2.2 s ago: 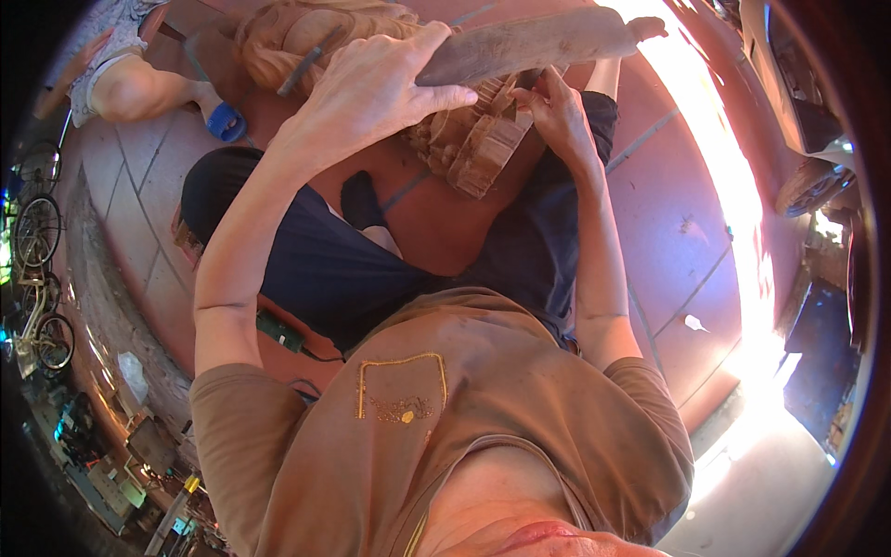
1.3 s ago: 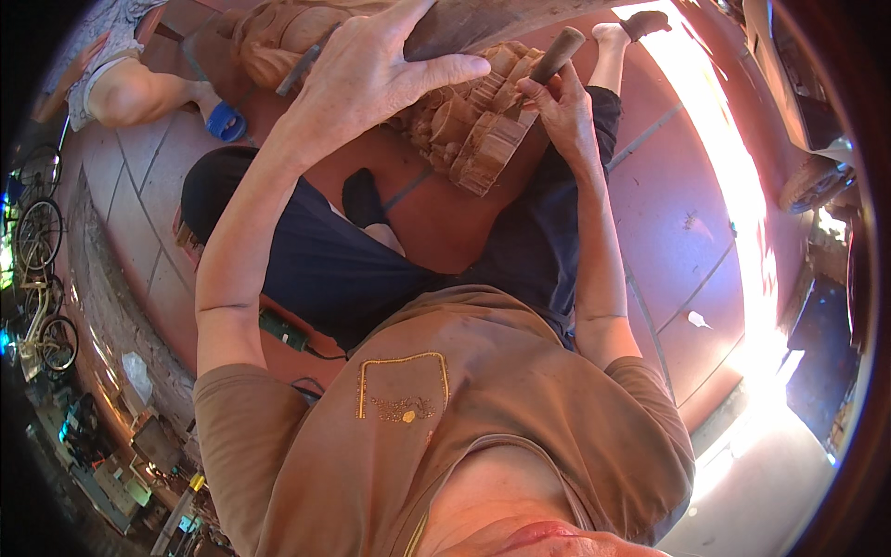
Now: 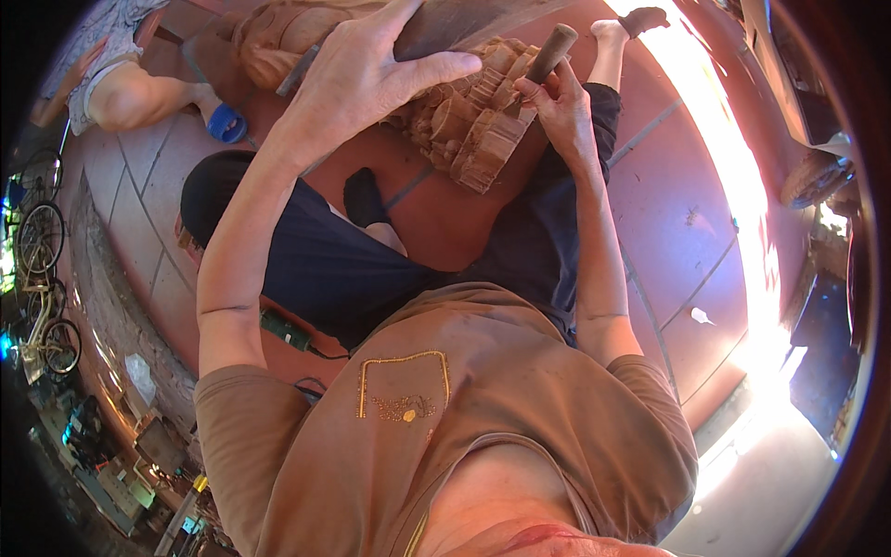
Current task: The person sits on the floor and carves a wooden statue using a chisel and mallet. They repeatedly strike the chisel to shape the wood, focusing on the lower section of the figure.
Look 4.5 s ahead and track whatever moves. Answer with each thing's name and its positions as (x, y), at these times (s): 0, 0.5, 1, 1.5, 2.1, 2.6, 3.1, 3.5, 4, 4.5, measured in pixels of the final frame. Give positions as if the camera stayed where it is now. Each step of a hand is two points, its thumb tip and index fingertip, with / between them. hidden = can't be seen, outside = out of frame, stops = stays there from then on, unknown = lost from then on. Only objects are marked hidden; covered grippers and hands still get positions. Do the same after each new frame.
flat wooden mallet: (452, 21) (451, 25) (440, 29) (387, 81) (497, 103) (490, 91) (404, 171) stops
wooden-handled chisel: (543, 64) (537, 70) (573, 81) (542, 78) hidden hidden (564, 102) (541, 95) (525, 107) (527, 102)
left hand: (472, 62)/outside (486, 70)/(450, 7) (455, 72)/(415, 6) (428, 116)/(405, 89) (473, 178)/(447, 143) (471, 161)/(436, 120) (430, 175)/(426, 164) (436, 176)/(426, 170) (428, 173)/(421, 163) unknown
right hand: (518, 79)/(532, 62) (512, 87)/(528, 70) (546, 88)/(560, 74) (517, 97)/(534, 79) (513, 102)/(528, 84) (501, 102)/(520, 89) (535, 112)/(544, 98) (516, 112)/(526, 95) (503, 126)/(515, 109) (503, 123)/(516, 108)

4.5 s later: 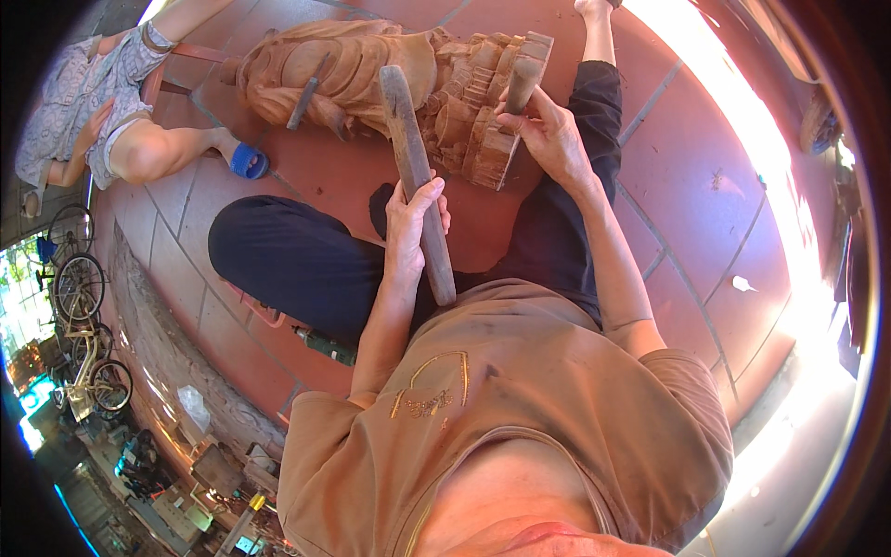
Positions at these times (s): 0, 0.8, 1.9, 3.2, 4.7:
flat wooden mallet: (416, 179) (418, 182) (423, 165) (386, 170) (396, 147)
wooden-handled chisel: (518, 92) (522, 91) (483, 110) (523, 83) (522, 96)
right hand: (498, 117)/(509, 100) (501, 114)/(507, 95) (485, 126)/(482, 107) (504, 106)/(508, 92) (508, 121)/(509, 102)

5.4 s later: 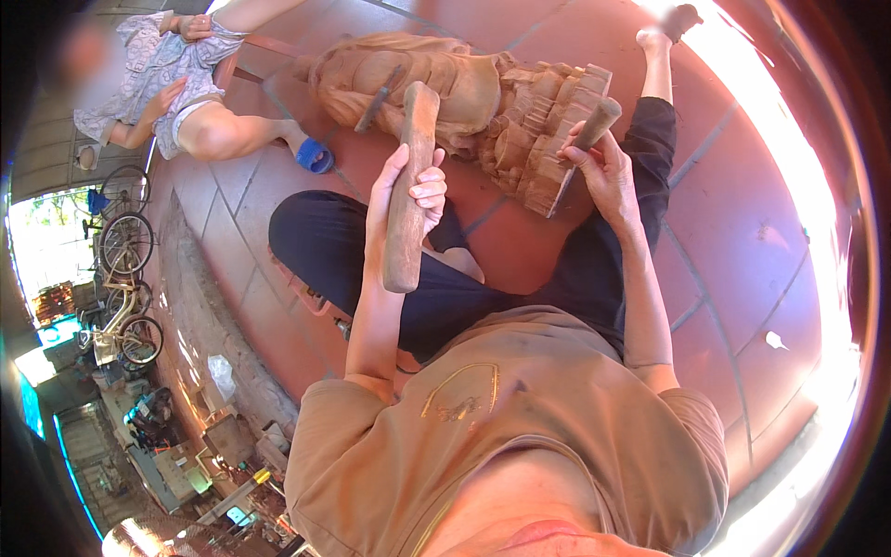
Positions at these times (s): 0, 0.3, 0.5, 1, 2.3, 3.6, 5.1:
flat wooden mallet: (412, 181) (433, 188) (439, 191) (440, 192) (444, 194) (452, 195) (460, 177)
wooden-handled chisel: (588, 134) (593, 134) (592, 133) (607, 126) (608, 129) (592, 118) (601, 108)
left hand: (400, 146)/(439, 151) (428, 155)/(468, 164) (436, 159)/(472, 168) (438, 160)/(472, 171) (442, 164)/(473, 174) (454, 167)/(476, 180) (453, 141)/(479, 149)
right hand: (568, 148)/(572, 132) (571, 149)/(575, 132) (570, 148)/(574, 132) (582, 139)/(588, 124) (583, 142)/(589, 129) (572, 140)/(577, 125) (583, 124)/(589, 110)

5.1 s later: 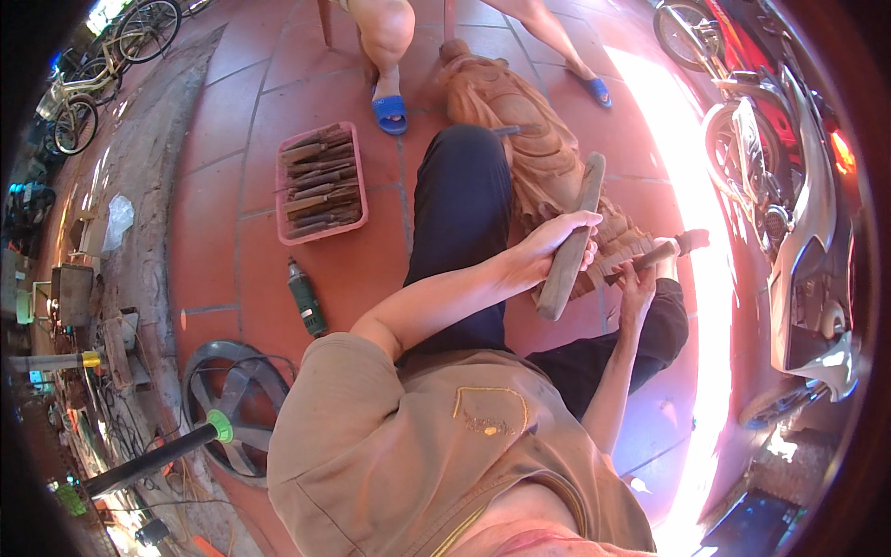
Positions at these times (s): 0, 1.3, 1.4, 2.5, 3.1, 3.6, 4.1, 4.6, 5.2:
flat wooden mallet: (574, 237) (641, 188) (640, 186) (663, 209) (664, 221) (673, 230) (688, 224) (666, 213) (667, 216)
left hand: (599, 215)/(596, 231) (677, 200)/(667, 185) (679, 199)/(668, 184) (657, 232)/(659, 194) (654, 242)/(664, 204) (665, 253)/(688, 221) (674, 239)/(699, 203) (657, 235)/(678, 203) (657, 233)/(680, 196)

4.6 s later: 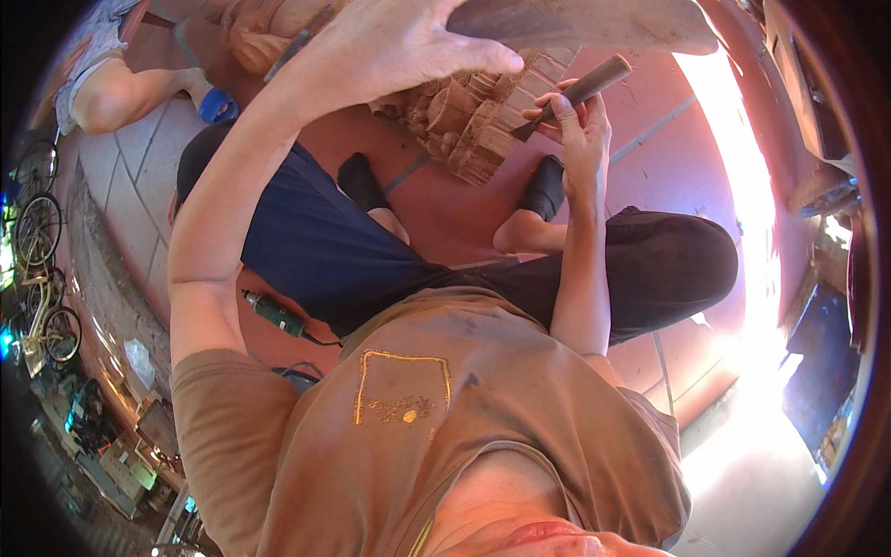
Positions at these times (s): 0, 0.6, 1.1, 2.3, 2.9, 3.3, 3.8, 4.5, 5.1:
flat wooden mallet: (515, 19) (519, 24) (528, 37) (575, 134) (524, 102) (487, 49) (472, 48) (500, 55) (498, 60)
wooden-handled chisel: (575, 95) (572, 102) (565, 119) hidden (549, 130) (581, 119) (590, 128) (593, 120) (589, 119)
left hand: (515, 72)/outside (511, 69)/outside (518, 84)/outside (499, 166)/(591, 74) (468, 131)/(548, 58) (457, 94)/outside (450, 94)/outside (475, 98)/outside (471, 98)/(521, 5)
right hand: (555, 95)/(556, 88) (546, 105)/(550, 96) (530, 123)/(541, 110) (534, 143)/(545, 130) (527, 132)/(540, 120) (556, 116)/(564, 107) (575, 122)/(583, 112) (579, 116)/(585, 107) (577, 114)/(581, 104)

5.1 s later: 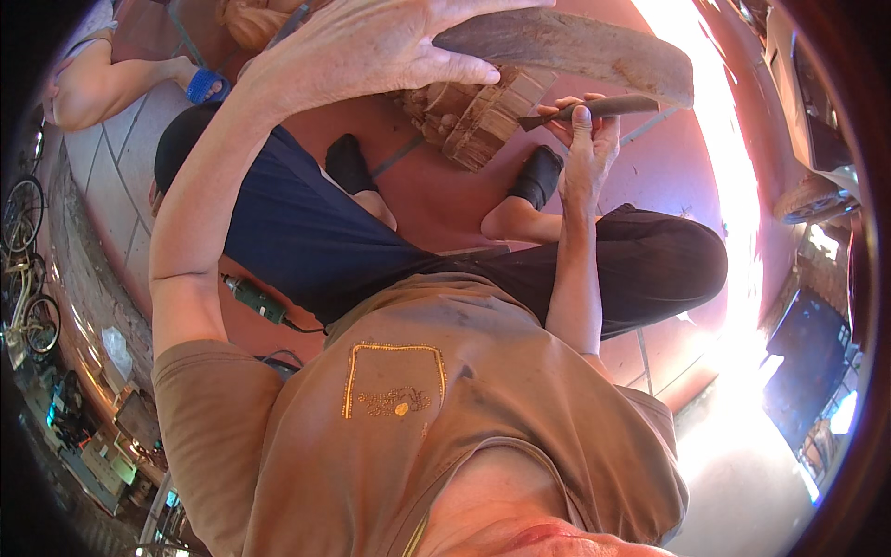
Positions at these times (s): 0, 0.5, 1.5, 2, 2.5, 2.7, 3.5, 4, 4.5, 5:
flat wooden mallet: (518, 39) (528, 56) (482, 51) (484, 54) (413, 41) (411, 45) (409, 54) (409, 53) (410, 55) (424, 56)
wooden-handled chisel: (590, 110) (566, 110) (505, 106) (527, 101) (582, 107) (598, 108) (588, 108) (590, 108) (586, 99) (571, 82)
left hand: (487, 74)/outside (484, 86)/(550, 19) (538, 72)/(518, 54) (536, 52)/(514, 42) outside/(474, 4) (491, 5)/(473, 7) (492, 14)/(472, 13) (495, 14)/(476, 13) (498, 16)/(480, 18) (513, 22)/(494, 18)
right hand: (579, 104)/(583, 95) (559, 106)/(562, 94) (495, 122)/(507, 99) (508, 117)/(516, 99) (548, 102)/(558, 100) (567, 101)/(577, 96) (557, 104)/(567, 97) (561, 104)/(569, 97) (560, 98)/(565, 91) (554, 80)/(553, 77)

